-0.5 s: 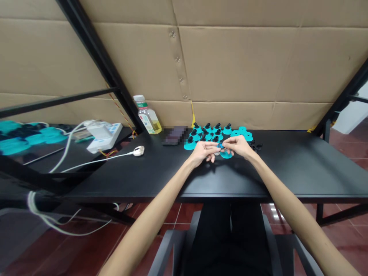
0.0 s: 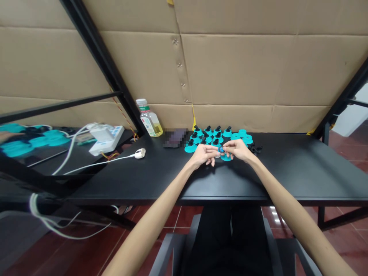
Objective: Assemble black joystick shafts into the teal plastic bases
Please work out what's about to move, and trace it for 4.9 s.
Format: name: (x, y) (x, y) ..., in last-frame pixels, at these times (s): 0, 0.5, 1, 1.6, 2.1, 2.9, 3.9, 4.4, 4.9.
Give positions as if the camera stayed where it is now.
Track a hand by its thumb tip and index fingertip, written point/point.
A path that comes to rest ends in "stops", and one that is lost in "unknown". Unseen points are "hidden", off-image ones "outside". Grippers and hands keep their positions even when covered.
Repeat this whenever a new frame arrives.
right hand: (222, 149)/(222, 151) (225, 146)/(224, 147) (238, 148)/(235, 148) (219, 153)/(220, 148) (220, 153)/(221, 150) (226, 153)/(227, 150) (237, 149)/(234, 149) (235, 155)/(235, 153) (235, 152)/(236, 151)

